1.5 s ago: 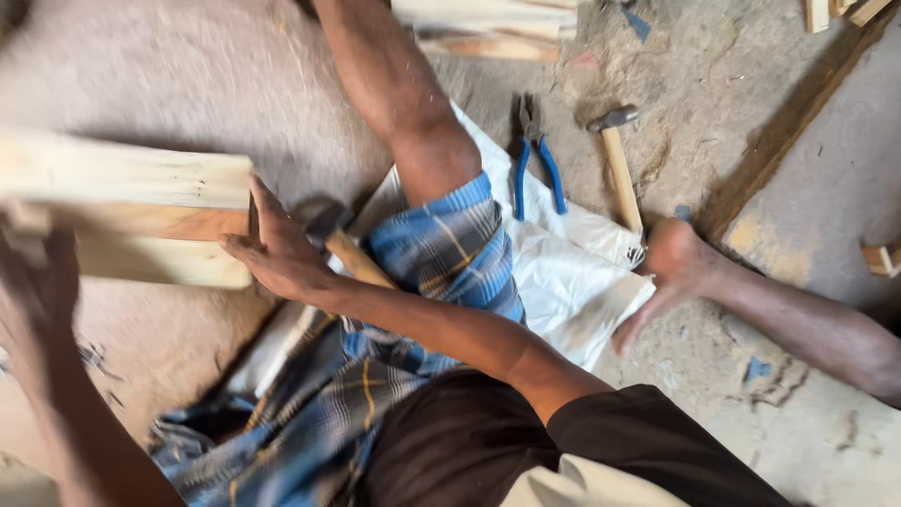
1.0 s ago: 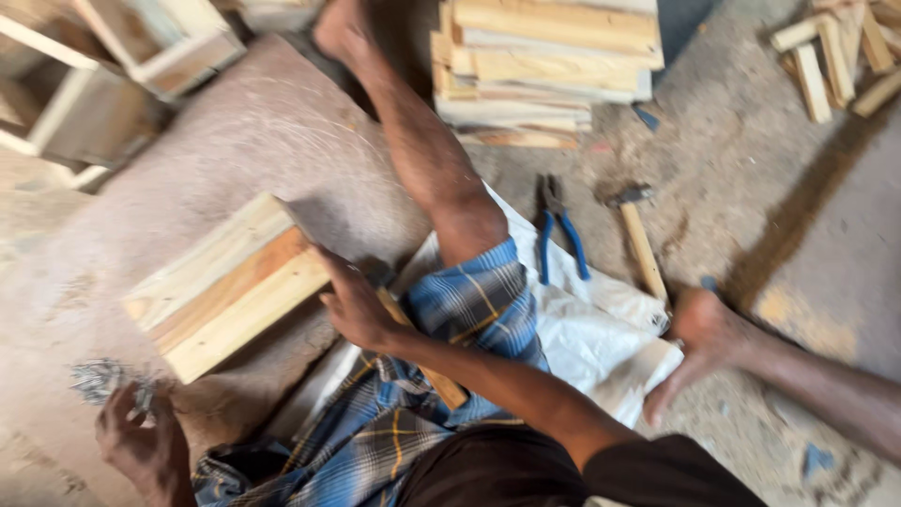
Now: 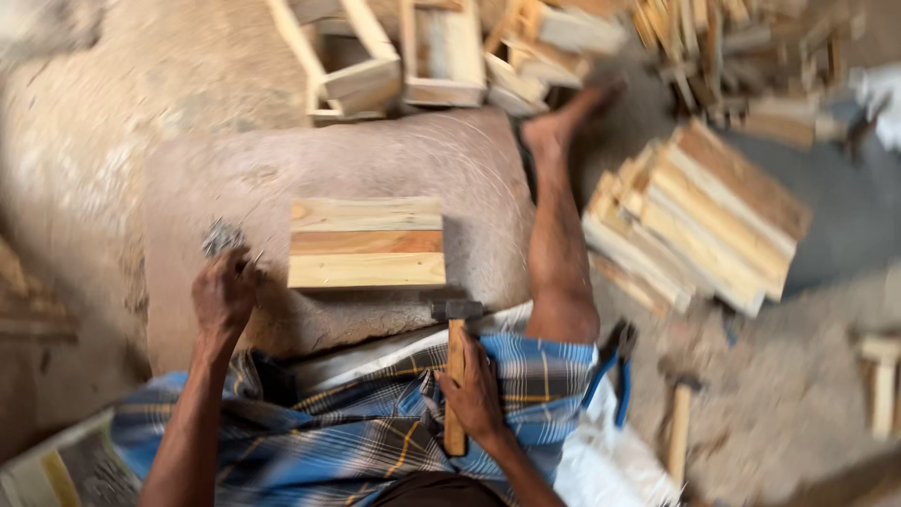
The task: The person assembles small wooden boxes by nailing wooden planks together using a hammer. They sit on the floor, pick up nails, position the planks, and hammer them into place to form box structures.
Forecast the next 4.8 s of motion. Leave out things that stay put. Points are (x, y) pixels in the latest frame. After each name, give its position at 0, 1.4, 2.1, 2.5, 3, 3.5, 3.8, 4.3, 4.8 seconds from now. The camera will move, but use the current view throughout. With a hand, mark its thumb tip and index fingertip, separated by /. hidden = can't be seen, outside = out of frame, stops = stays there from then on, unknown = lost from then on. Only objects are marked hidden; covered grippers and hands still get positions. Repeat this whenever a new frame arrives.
wooden box with striped plank base: (366, 244) (366, 244) (366, 244) (372, 254) (362, 239) (379, 260) (370, 251) (376, 247) (369, 235)
large square-headed hammer: (456, 369) (447, 339) (431, 333) (430, 369) stops
left hand: (251, 264)/(246, 252) (277, 257)/(272, 252) (287, 268)/(287, 265) (301, 278)/(298, 272) (292, 265)/(288, 256) (294, 273)/(295, 267) (295, 279)/(292, 270) (308, 273)/(304, 264) (295, 264)/(286, 254)
right hand: (438, 373)/(465, 329) (463, 354)/(477, 311) (478, 327)/(482, 294) (433, 247)/(452, 228) (433, 268)/(444, 253) (453, 269)/(465, 249) outside (436, 247)/(448, 223) (436, 274)/(457, 239)

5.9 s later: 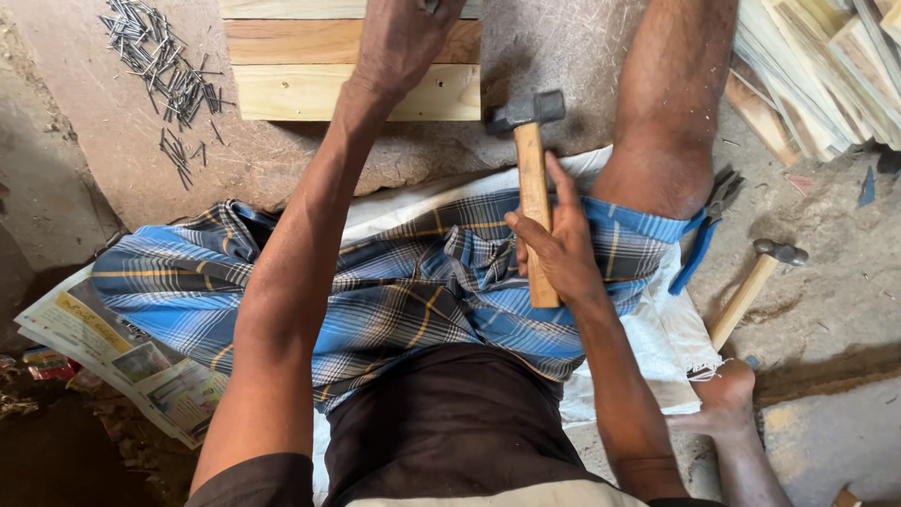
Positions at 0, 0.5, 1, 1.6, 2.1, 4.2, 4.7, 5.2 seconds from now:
wooden box with striped plank base: (352, 45) (343, 42) (343, 43) (342, 45) (365, 65) hidden hidden (335, 84)
large square-headed hammer: (534, 190) (485, 59) (544, 105) (377, 87) (461, 248) (515, 125) (600, 136) (618, 170)
right hand: (509, 218)/(550, 155) (525, 131)/(538, 60) (538, 137)/(551, 101) (482, 138)/(500, 76) (474, 252)/(512, 194) (508, 160)/(534, 109) (533, 166)/(566, 131) (504, 163)/(516, 140)

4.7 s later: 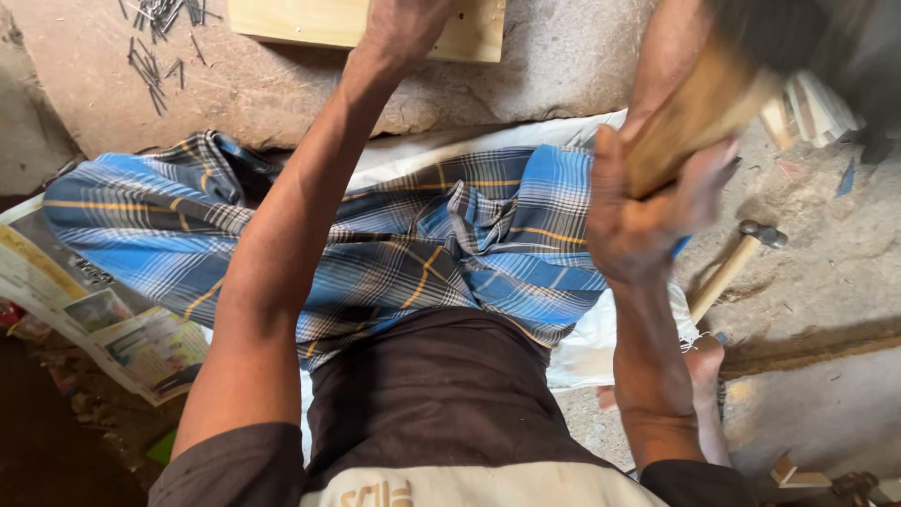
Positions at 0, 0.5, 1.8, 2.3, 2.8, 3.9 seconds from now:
wooden box with striped plank base: hidden (353, 9) (423, 38) stops
large square-headed hammer: (704, 99) (703, 137) (516, 166) stops
clear plastic packet: hidden hidden outside outside (819, 423) (101, 397)
right hand: (594, 126)/(650, 89) (561, 120)/(586, 95) (684, 353)/(711, 339) outside (764, 412)/(753, 399) (368, 306)/(359, 272)

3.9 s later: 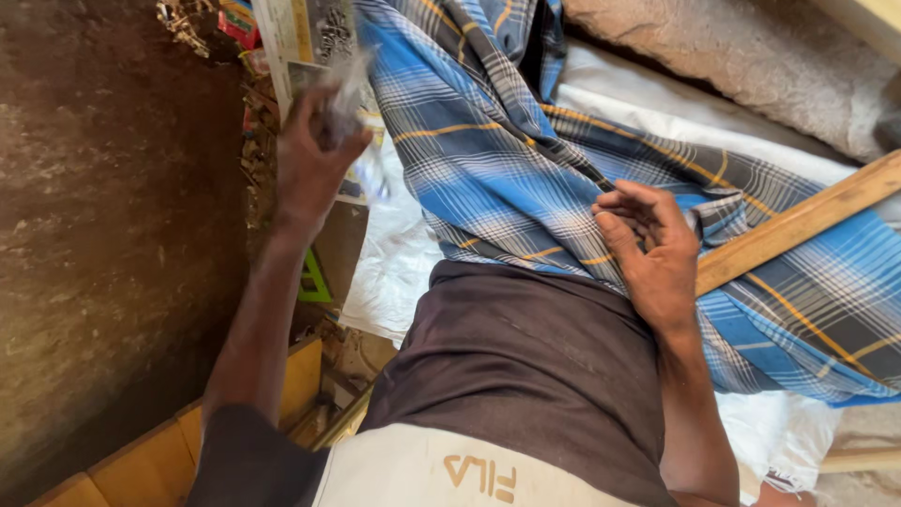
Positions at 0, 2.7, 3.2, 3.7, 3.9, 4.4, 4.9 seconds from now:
wooden box with striped plank base: (866, 21) hidden hidden outside outside outside (821, 10)
large square-headed hammer: (802, 223) outside outside outside outside outside (825, 238)
right hand: (599, 219)/(616, 184) outside outside outside outside outside (774, 261)/(861, 218)

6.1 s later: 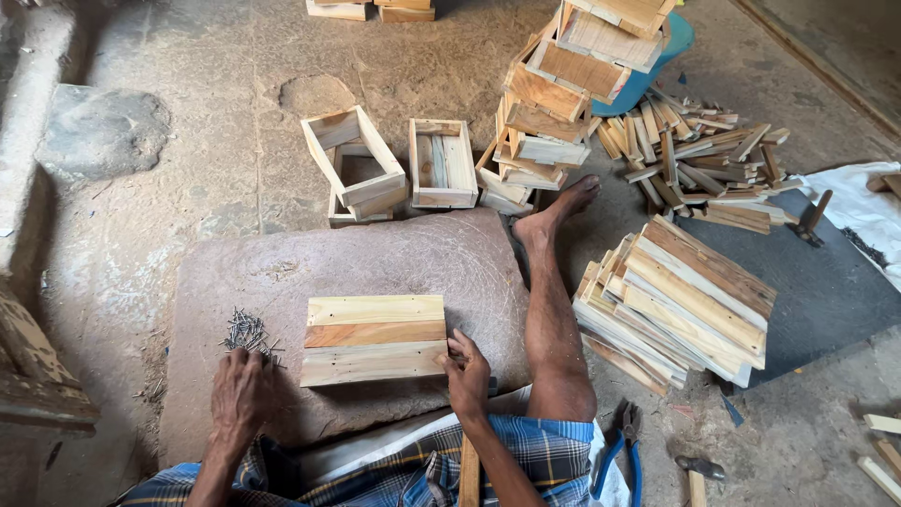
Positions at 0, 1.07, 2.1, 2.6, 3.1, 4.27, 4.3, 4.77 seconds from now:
large square-headed hammer: (470, 458) (470, 458) (471, 437) (495, 424) (471, 325) (489, 329) (465, 324) (470, 327)
left hand: (270, 366)/(256, 365) (265, 345)/(272, 334) (429, 305)/(427, 302) unknown
right hand: (442, 357)/(455, 330) (449, 350)/(456, 335) (456, 441)/(490, 399) (476, 437)/(498, 392) (478, 361)/(479, 321) (485, 370)/(487, 340) (479, 369)/(478, 334) (481, 374)/(487, 339)

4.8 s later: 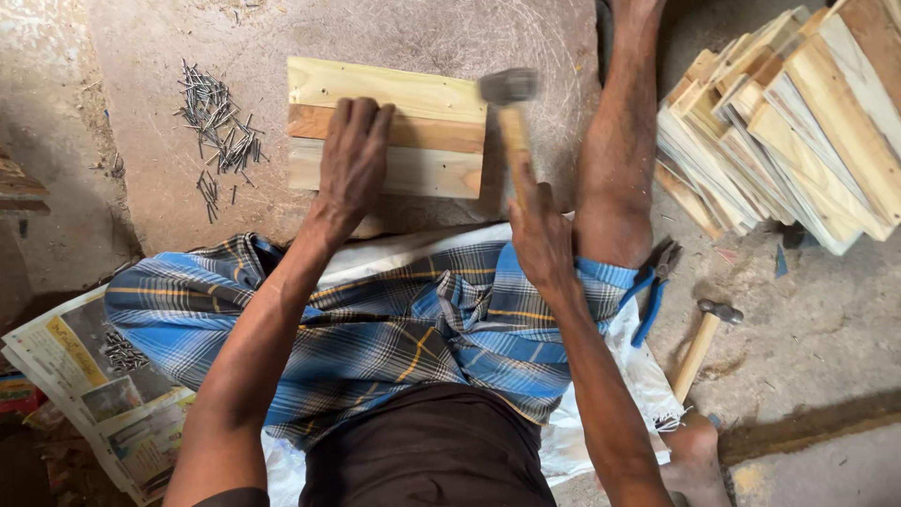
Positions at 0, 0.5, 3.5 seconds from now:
large square-headed hammer: (515, 141) (504, 186) (541, 198)
left hand: (371, 129)/(383, 105) (373, 121)/(374, 111) (420, 85)/(416, 83)
right hand: (521, 205)/(538, 162) (486, 238)/(516, 189) (512, 251)/(543, 208)

